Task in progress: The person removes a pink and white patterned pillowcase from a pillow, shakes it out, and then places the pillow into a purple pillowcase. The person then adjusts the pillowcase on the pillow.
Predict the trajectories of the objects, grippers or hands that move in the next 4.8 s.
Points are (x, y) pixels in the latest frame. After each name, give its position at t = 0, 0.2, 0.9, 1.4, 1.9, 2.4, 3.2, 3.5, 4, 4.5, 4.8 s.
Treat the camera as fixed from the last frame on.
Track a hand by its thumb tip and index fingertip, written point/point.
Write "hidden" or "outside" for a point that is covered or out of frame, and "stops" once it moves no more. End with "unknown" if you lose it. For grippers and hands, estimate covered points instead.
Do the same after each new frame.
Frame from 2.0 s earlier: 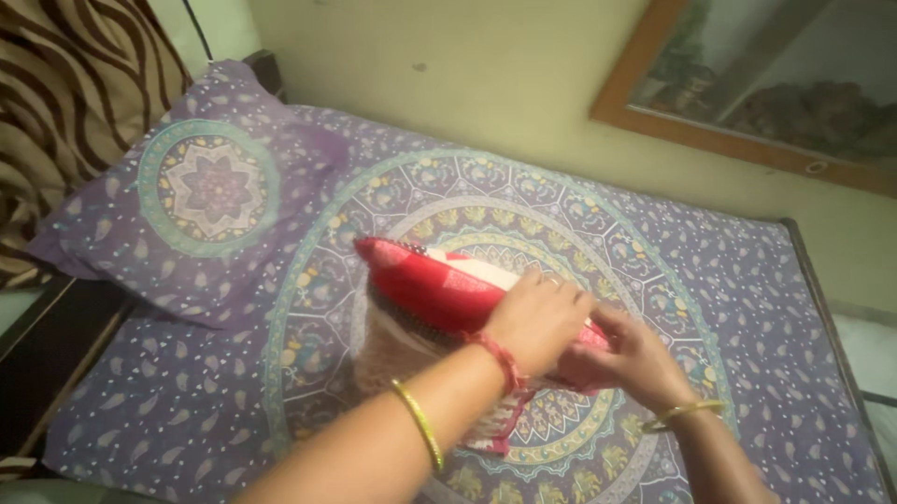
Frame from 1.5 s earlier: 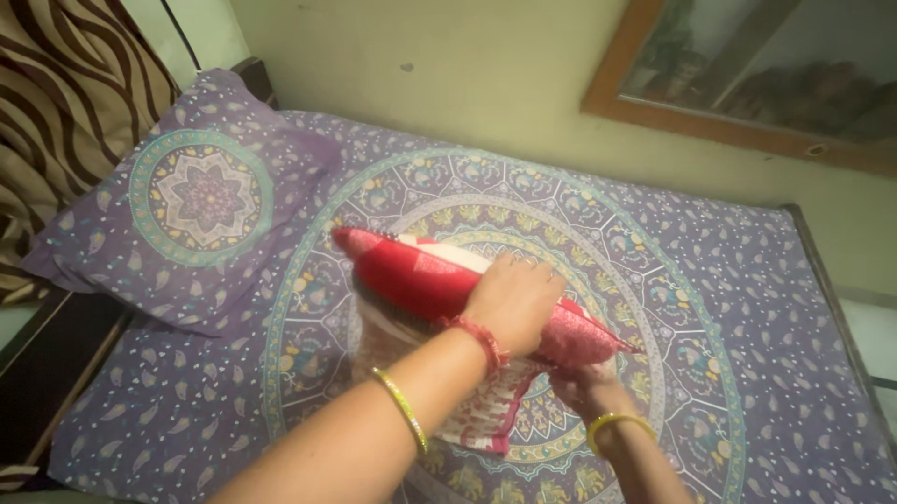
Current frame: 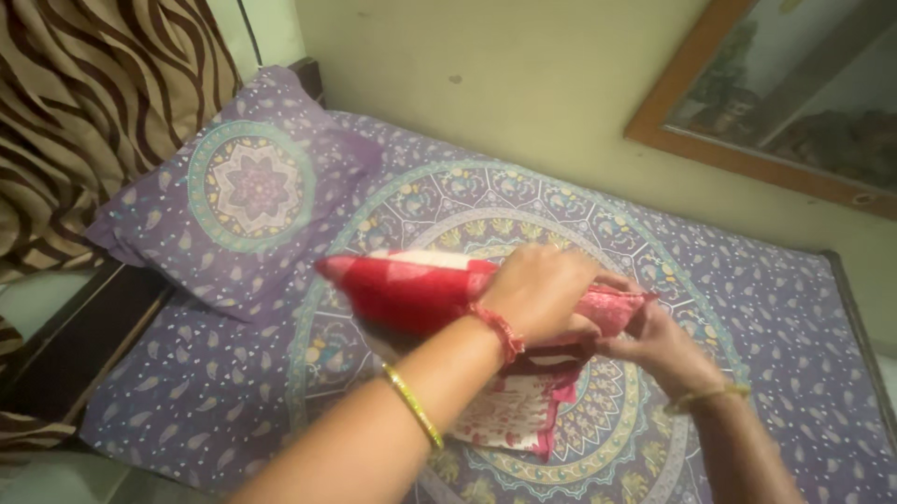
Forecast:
red patchwork pillow: (448, 305) (467, 286) (521, 325) (544, 342) (541, 349) (543, 356) (517, 393) (524, 385) (518, 343) (527, 309) (484, 297)
pink and white patterned pillowcase: (498, 413) (498, 413) (498, 413) (480, 400) (476, 398) (462, 393) (458, 424) (445, 413) (408, 385) stops
left hand: (595, 332)/(587, 287) (553, 324)/(558, 268) (475, 291)/(484, 271) (431, 313)/(418, 307) (444, 308)/(434, 322) (440, 320)/(440, 330) (440, 344)/(415, 349) (429, 331)/(411, 333) (472, 299)/(475, 256) (485, 266)/(498, 242) (601, 319)/(605, 298)
right hand: (590, 343)/(595, 285) (588, 331)/(580, 297) (479, 327)/(490, 260) (471, 315)/(477, 287) (446, 335)/(472, 309) (449, 339)/(476, 318) (500, 354)/(505, 333) (520, 345)/(518, 323) (505, 318)/(523, 269) (595, 362)/(607, 323) (591, 347)/(600, 322)

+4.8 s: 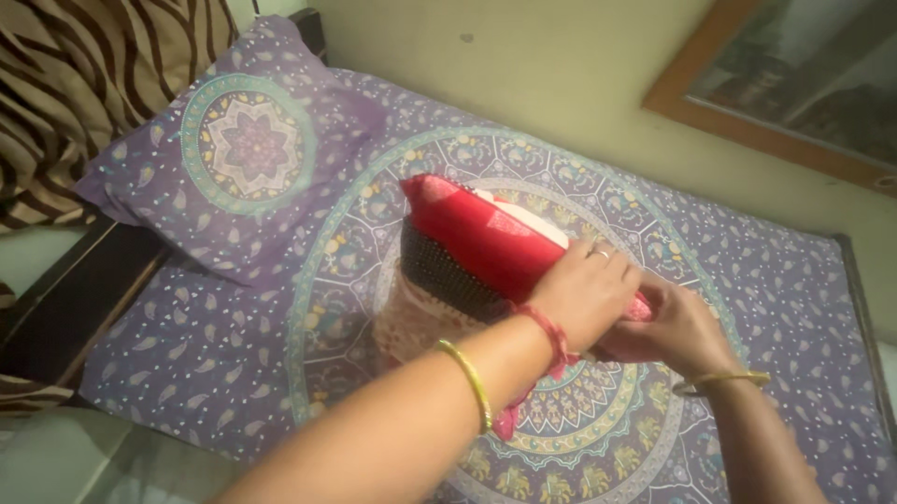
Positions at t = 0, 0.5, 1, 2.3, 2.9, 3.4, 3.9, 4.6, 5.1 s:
red patchwork pillow: (498, 266) (497, 264) (458, 270) (431, 341) (449, 359) (457, 364) (461, 363) (452, 401) (446, 386)
pink and white patterned pillowcase: (435, 336) (478, 344) (502, 367) (576, 331) (558, 333) (551, 344) (568, 353) (570, 393) (557, 365)
left hand: (619, 293)/(623, 273) (593, 295)/(610, 287) (559, 275)/(576, 265) (355, 318)/(359, 292) (445, 344)/(448, 336) (425, 349)/(431, 345) (424, 348)/(435, 337) (432, 438)/(444, 413) (441, 464)/(443, 409)
right hand: (605, 322)/(614, 296) (587, 351)/(589, 324) (571, 343)/(551, 352) (492, 318)/(489, 330) (479, 349)/(512, 342) (572, 354)/(586, 360) (576, 361)/(588, 371) (495, 401)/(512, 389) (529, 359)/(522, 364)

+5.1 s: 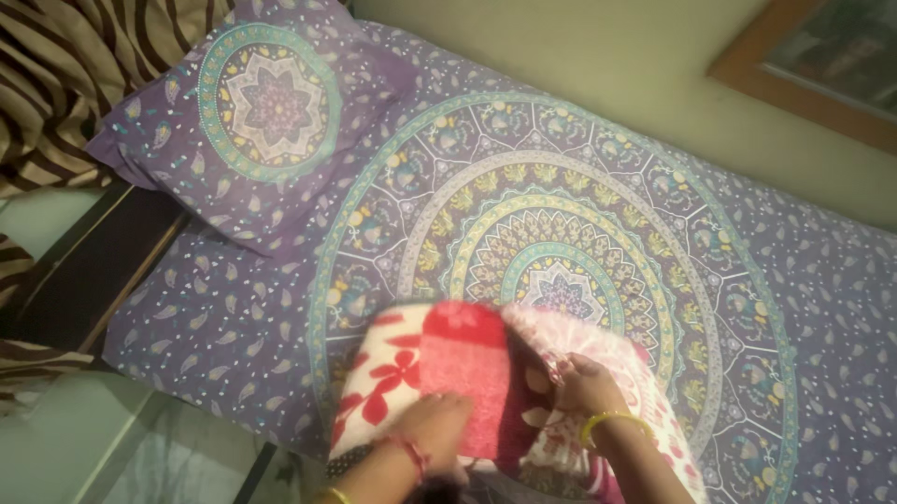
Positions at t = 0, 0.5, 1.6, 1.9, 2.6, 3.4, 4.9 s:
red patchwork pillow: (469, 389) (442, 386) (431, 349) (424, 355) (414, 370) (407, 378) (414, 384)
pink and white patterned pillowcase: (610, 399) (564, 383) (580, 369) (577, 371) (571, 385) (563, 391) (564, 395)
left hand: (461, 475)/(465, 414) (507, 315)/(488, 300) (509, 405)/(502, 396) (507, 410)/(501, 405) (470, 342)/(475, 329) (467, 343)/(474, 340) (464, 351)/(473, 349)
right hand: (562, 363)/(552, 366) (547, 369)/(539, 360) (499, 317)/(494, 311) (498, 354)/(514, 357) (511, 350)/(508, 377) (538, 374)/(544, 354) (539, 347)/(554, 352)

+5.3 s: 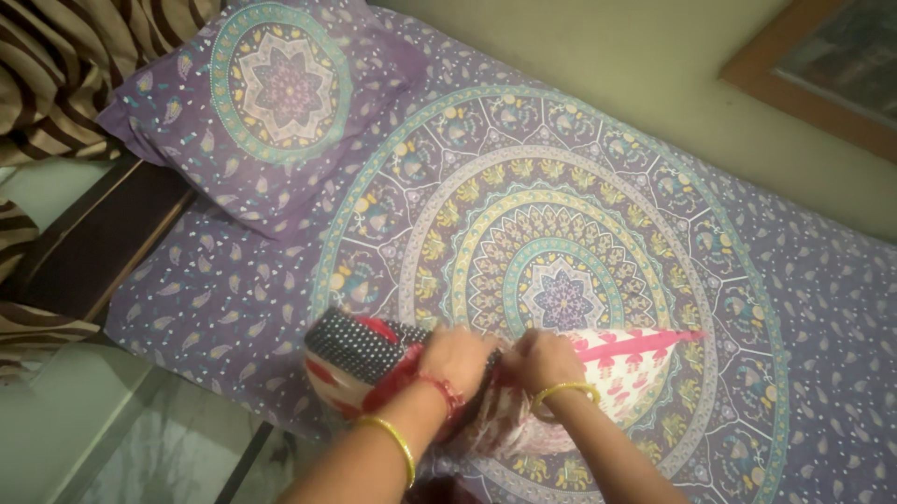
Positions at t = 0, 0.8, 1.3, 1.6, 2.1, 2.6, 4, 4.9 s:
red patchwork pillow: (413, 381) (439, 384) (431, 365) (429, 359) (426, 325) (422, 325) (401, 343) (395, 342)
pink and white patterned pillowcase: (582, 385) (587, 394) (589, 368) (578, 362) (540, 380) (533, 400) (577, 373) (562, 371)
left hand: (482, 350)/(490, 345) (482, 353)/(490, 351) (478, 325)/(487, 324) (475, 316)/(485, 315) (440, 367)/(460, 335) (394, 371)/(409, 338) (448, 321)/(462, 301) (443, 321)/(453, 309)
right hand: (508, 351)/(524, 358) (577, 348)/(591, 351) (523, 393)/(536, 395) (526, 391)/(530, 401) (527, 375)/(528, 366) (533, 339)/(519, 338) (534, 356)/(544, 322) (671, 392)/(677, 387)

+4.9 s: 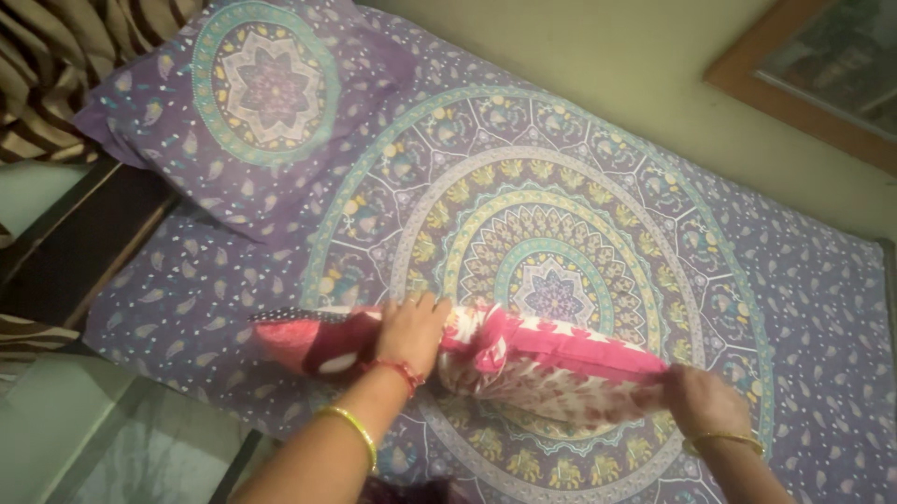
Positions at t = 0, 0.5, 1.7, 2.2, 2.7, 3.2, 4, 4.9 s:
red patchwork pillow: (385, 344) (392, 349) (377, 347) (378, 348) (379, 348) (384, 351) (388, 361) (392, 381)
pink and white patterned pillowcase: (554, 370) (584, 378) (576, 363) (578, 365) (585, 364) (586, 365) (598, 365) (578, 390)
left hand: (434, 322)/(444, 310) (419, 320)/(427, 321) (445, 332)/(459, 320) (443, 340)/(460, 323) (442, 346)/(460, 319) (445, 332)/(456, 326) (453, 346)/(458, 333) (474, 382)/(485, 371)
right hand: (660, 389)/(666, 383) (731, 403)/(732, 407) (474, 373)/(463, 349) (523, 357)/(529, 347) (531, 353)/(539, 343) (566, 348)/(570, 348) (527, 335)/(551, 354) (580, 367)/(590, 363)

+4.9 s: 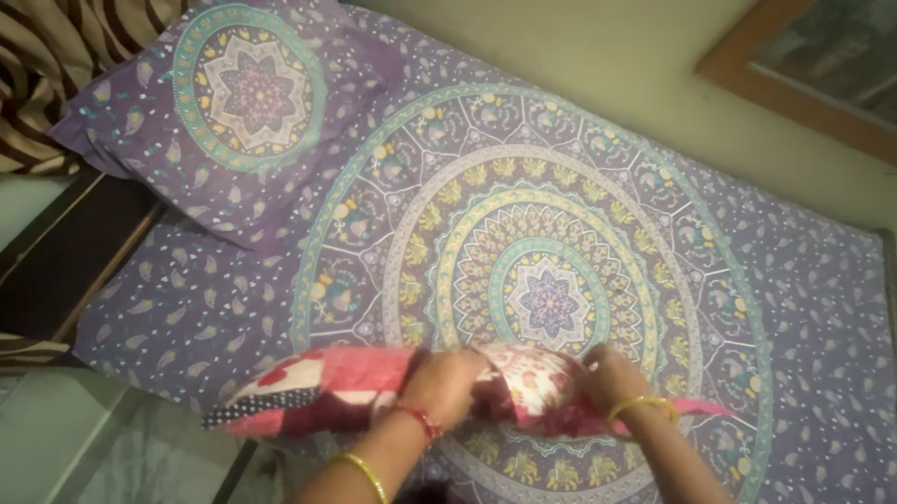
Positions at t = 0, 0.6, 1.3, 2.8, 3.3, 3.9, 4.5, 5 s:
red patchwork pillow: (385, 389) (380, 433) (390, 387) (417, 343) (417, 345) (411, 353) (416, 357) (436, 366)
pink and white patterned pillowcase: (575, 392) (567, 432) (539, 299) (600, 406) (603, 407) (593, 401) (603, 402) (612, 404)
left hand: (469, 389)/(480, 377) (475, 479)/(474, 456) (455, 293)/(462, 287) (496, 349)/(504, 347) (496, 378)/(509, 350) (498, 362)/(504, 358) (500, 363)/(506, 360) (502, 364)/(506, 367)
right hand: (576, 369)/(586, 364) (521, 425)/(514, 397) (503, 371)/(494, 360) (539, 404)/(545, 388) (574, 398)/(575, 390) (627, 381)/(643, 384) (562, 403)/(568, 391) (619, 386)/(629, 382)

